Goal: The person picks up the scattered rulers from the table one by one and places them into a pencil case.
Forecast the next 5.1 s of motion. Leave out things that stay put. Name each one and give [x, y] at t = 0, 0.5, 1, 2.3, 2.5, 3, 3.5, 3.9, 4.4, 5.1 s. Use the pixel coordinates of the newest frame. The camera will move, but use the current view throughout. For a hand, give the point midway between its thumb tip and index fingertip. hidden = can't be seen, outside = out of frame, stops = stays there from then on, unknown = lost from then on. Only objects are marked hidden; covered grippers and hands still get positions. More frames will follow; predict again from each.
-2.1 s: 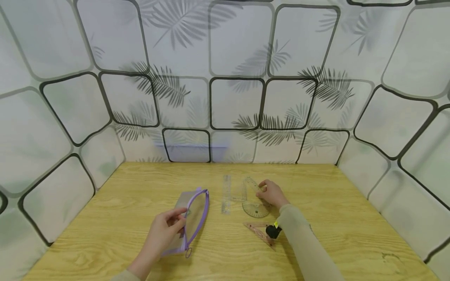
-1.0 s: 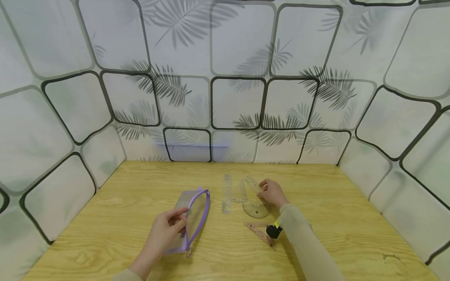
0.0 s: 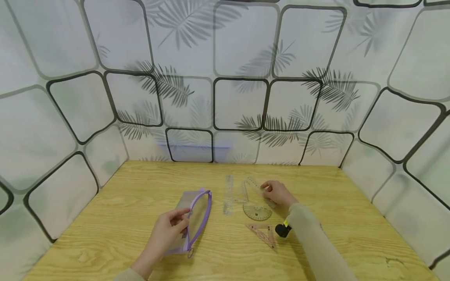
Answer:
clear triangle ruler: [257, 192] [257, 192] [254, 193] [243, 204] [240, 206] [232, 210] [226, 212] [221, 214] [214, 215] [206, 216]
right hand: [261, 191] [262, 188] [257, 188] [245, 202] [242, 204] [235, 210] [228, 210] [223, 211] [218, 210] [212, 210]

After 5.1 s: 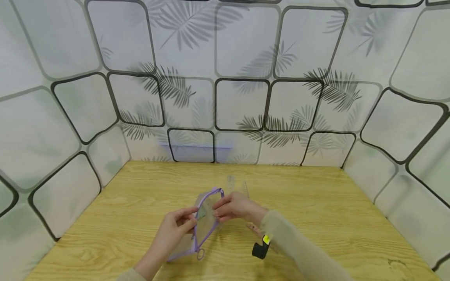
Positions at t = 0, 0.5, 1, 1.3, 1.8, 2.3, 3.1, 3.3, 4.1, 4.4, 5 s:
right hand: [214, 210] [212, 210] [212, 209] [214, 207] [218, 205] [219, 203] [225, 202] [230, 201] [243, 206] [246, 208] [251, 214]

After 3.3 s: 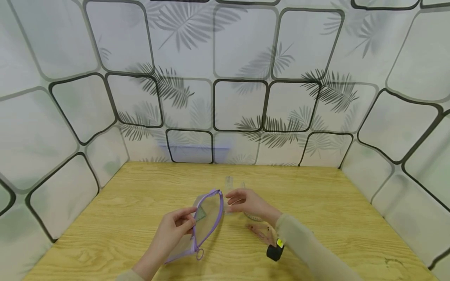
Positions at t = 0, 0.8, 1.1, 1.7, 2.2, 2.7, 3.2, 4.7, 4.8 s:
right hand: [228, 202] [241, 207] [244, 208] [250, 214] [254, 219] [256, 223] [258, 227] stops

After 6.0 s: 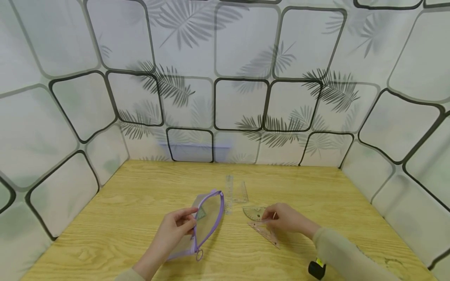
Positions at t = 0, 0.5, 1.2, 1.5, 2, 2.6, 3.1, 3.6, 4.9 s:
pink triangle ruler: [265, 230] [265, 229] [261, 226] [259, 223] [255, 217] [244, 213] [236, 210] [228, 208] [213, 211]
right hand: [263, 223] [265, 222] [264, 219] [263, 215] [259, 210] [249, 206] [240, 203] [233, 201] [219, 203]

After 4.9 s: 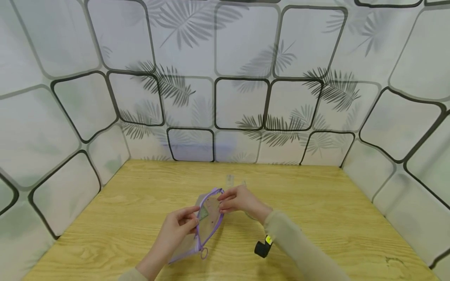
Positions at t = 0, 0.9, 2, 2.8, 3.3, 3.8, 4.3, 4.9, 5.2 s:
clear straight ruler: [231, 182] [231, 182] [231, 182] [231, 182] [231, 182] [231, 182] [231, 182] [231, 182] [228, 191]
right hand: [219, 202] [216, 204] [220, 201] [225, 192] [227, 187] stops

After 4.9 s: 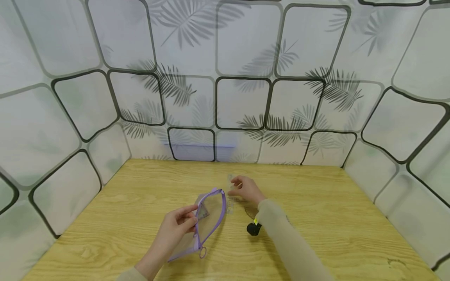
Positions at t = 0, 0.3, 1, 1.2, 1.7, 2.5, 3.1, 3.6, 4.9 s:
clear straight ruler: [231, 194] [230, 194] [233, 197] [235, 198] [239, 201] [242, 201] [241, 205] stops
right hand: [229, 187] [229, 187] [230, 192] [231, 193] [233, 194] [237, 197] [236, 196] [236, 196] [237, 201]

